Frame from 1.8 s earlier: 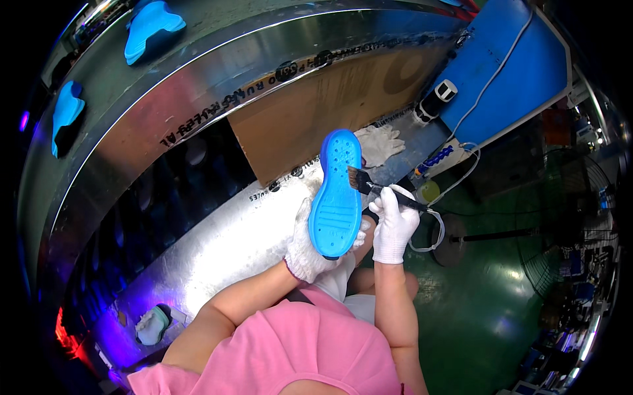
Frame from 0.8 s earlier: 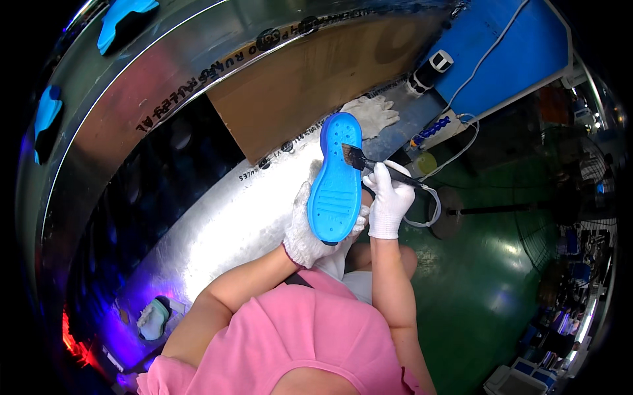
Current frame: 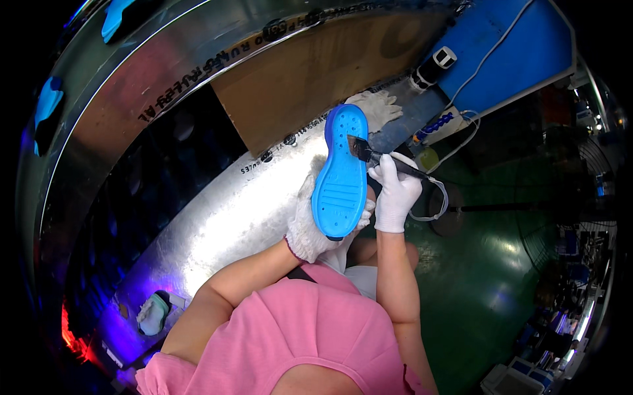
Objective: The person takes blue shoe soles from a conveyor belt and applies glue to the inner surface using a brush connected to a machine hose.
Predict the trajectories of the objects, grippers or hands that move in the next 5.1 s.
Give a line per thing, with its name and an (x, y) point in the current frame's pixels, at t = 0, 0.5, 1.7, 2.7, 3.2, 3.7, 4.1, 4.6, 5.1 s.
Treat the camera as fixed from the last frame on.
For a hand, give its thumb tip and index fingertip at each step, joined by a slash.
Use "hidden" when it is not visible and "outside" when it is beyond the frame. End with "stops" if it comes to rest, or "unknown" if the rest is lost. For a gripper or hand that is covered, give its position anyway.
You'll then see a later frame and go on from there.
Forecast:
blue shoe sole: (341, 173) (353, 172) (356, 177) (329, 158) (352, 172) (358, 177) stops
black glue brush with hose: (384, 159) (390, 161) (399, 168) (354, 219) (407, 179) (420, 176) stops
left hand: (312, 169)/(362, 183) (317, 175)/(366, 184) (323, 176)/(375, 195) (294, 168)/(335, 162) (320, 167)/(373, 180) (324, 176)/(371, 185) stops
right hand: (386, 158)/(389, 153) (386, 158)/(389, 156) (401, 164)/(406, 160) (348, 218)/(355, 208) (405, 178)/(414, 173) (414, 172)/(422, 169) (409, 170)/(418, 167) stops

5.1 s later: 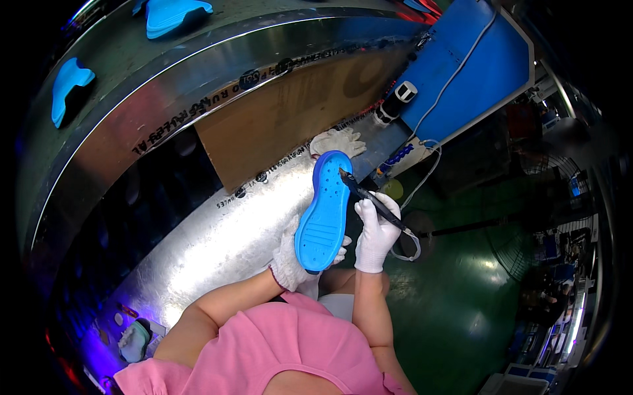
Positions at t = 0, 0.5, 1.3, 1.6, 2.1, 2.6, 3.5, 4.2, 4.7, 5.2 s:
blue shoe sole: (324, 211) (324, 211) (324, 211) (326, 211) (321, 211) (321, 212) (323, 211) (304, 191) (314, 200) (308, 195)
black glue brush with hose: (374, 202) (371, 203) (370, 204) (372, 205) (359, 207) (358, 208) (361, 204) (333, 245) (327, 230) (334, 233)
left hand: (293, 214)/(336, 219) (293, 214)/(338, 221) (293, 213)/(338, 220) (296, 213)/(339, 221) (289, 213)/(336, 225) (288, 211)/(335, 221) (293, 218)/(328, 215) (269, 200)/(316, 198) (272, 212)/(319, 209) (265, 206)/(320, 207)
right hand: (366, 202)/(375, 194) (366, 203)/(374, 197) (365, 203)/(374, 199) (366, 205)/(374, 200) (350, 207)/(360, 201) (352, 207)/(360, 203) (351, 200)/(361, 196) (322, 245)/(331, 236) (323, 231)/(329, 223) (322, 232)/(333, 223)

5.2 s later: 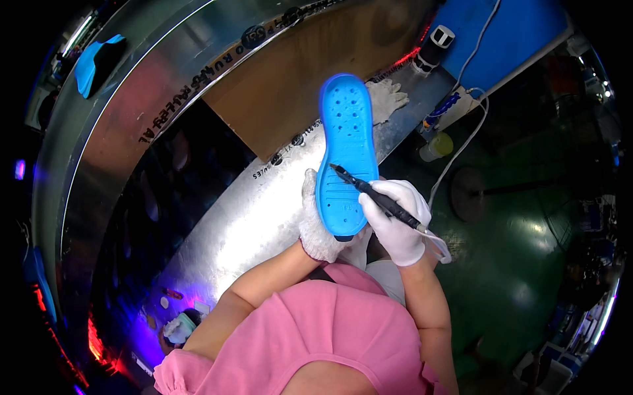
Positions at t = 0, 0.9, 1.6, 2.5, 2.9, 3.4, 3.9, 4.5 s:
blue shoe sole: (346, 156) (355, 162) (341, 159) (334, 165) (345, 169) (346, 170) (339, 170) (371, 153)
black glue brush with hose: (377, 197) (413, 167) (359, 202) (362, 173) (356, 206) (358, 161) (366, 189) (423, 166)
left hand: (300, 172)/(360, 168) (318, 167)/(375, 173) (310, 171)/(346, 167) (309, 176)/(340, 173) (326, 174)/(354, 178) (329, 173)/(351, 171) (323, 175)/(346, 175) (353, 157)/(384, 165)
right hand: (363, 198)/(375, 186) (406, 167)/(418, 161) (345, 196)/(351, 189) (340, 164)/(347, 160) (349, 207)/(350, 201) (351, 164)/(353, 157) (355, 190)/(357, 184) (417, 164)/(423, 159)

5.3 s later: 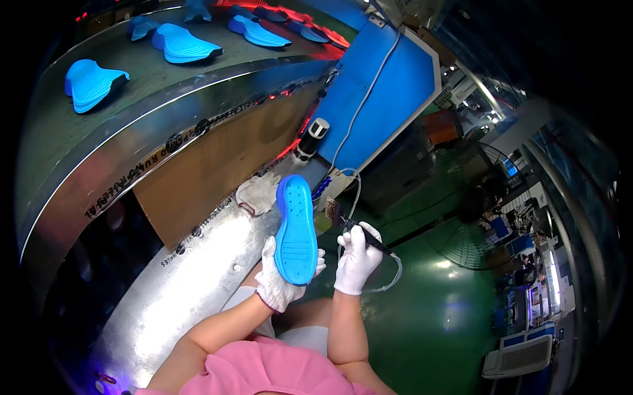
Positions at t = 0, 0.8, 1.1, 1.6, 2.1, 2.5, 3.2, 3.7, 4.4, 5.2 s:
blue shoe sole: (296, 230) (318, 240) (323, 240) (368, 232) (362, 236) (362, 239) (362, 245) (355, 238) (346, 231) (328, 224)
black glue brush with hose: (358, 230) (372, 229) (382, 231) (416, 234) (413, 241) (410, 243) (404, 249) (403, 235) (386, 233) (345, 231)
left hand: (270, 235)/(310, 239) (294, 242)/(329, 248) (301, 241)/(336, 250) (341, 230)/(378, 245) (336, 235)/(375, 250) (337, 239)/(374, 253) (337, 244)/(372, 254) (329, 238)/(368, 248) (318, 234)/(358, 239) (294, 230)/(331, 227)
right hand: (357, 227)/(361, 223) (371, 227)/(376, 224) (381, 228)/(385, 225) (415, 232)/(418, 229) (412, 238)/(415, 236) (409, 240)/(411, 239) (405, 245)/(409, 243) (399, 234)/(403, 233) (384, 231)/(390, 229) (338, 233)/(348, 229)

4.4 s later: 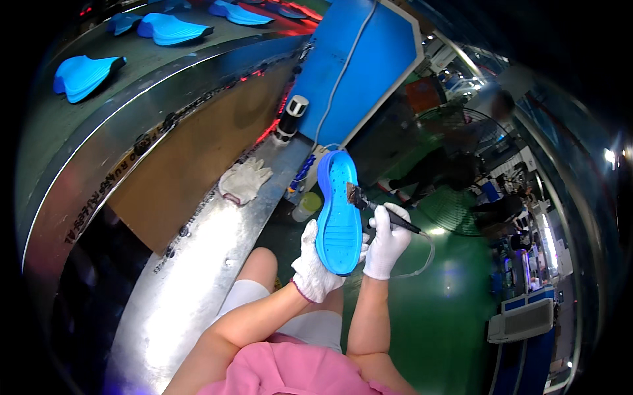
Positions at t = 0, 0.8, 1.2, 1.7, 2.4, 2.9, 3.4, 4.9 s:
blue shoe sole: (339, 212) (319, 206) (294, 213) (269, 213) (255, 212) (249, 214) (263, 225) (258, 214)
black glue brush with hose: (382, 210) (339, 213) (306, 236) (297, 236) (265, 281) (259, 267) (274, 269) (315, 245)
left hand: (310, 218)/(353, 219) (284, 218)/(323, 209) (272, 233)/(302, 224) (232, 232)/(281, 227) (222, 229)/(275, 222) (212, 227)/(266, 222) (226, 219)/(263, 221) (225, 200)/(258, 213)
right hand: (379, 208)/(386, 206) (332, 216)/(342, 210) (302, 237)/(312, 229) (282, 246)/(289, 237) (261, 276)/(264, 268) (261, 272)/(261, 263) (268, 284)/(265, 275) (308, 244)/(309, 232)

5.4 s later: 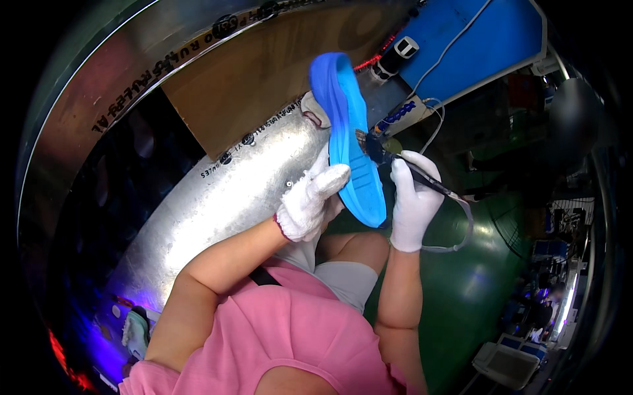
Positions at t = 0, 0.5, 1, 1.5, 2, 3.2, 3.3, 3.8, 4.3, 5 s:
blue shoe sole: (348, 141) (355, 152) (351, 150) (330, 121) (313, 106) (240, 136) outside hidden hidden hidden
black glue brush with hose: (405, 167) (409, 151) (409, 151) (417, 179) (425, 192) (425, 219) (418, 213) (369, 192) (358, 168) (354, 174)
left hand: (343, 165)/(354, 137) (353, 183)/(363, 155) (351, 181)/(359, 152) (333, 168)/(335, 128) (325, 174)/(329, 114) (125, 210)/(270, 132) unknown
right hand: (407, 162)/(414, 153) (407, 145)/(415, 136) (401, 146)/(409, 136) (405, 173)/(416, 162) (409, 187)/(420, 177) (419, 213)/(423, 200) (411, 210)/(416, 195) (364, 194)/(364, 177) (354, 171)/(358, 158) (346, 178)/(352, 166)

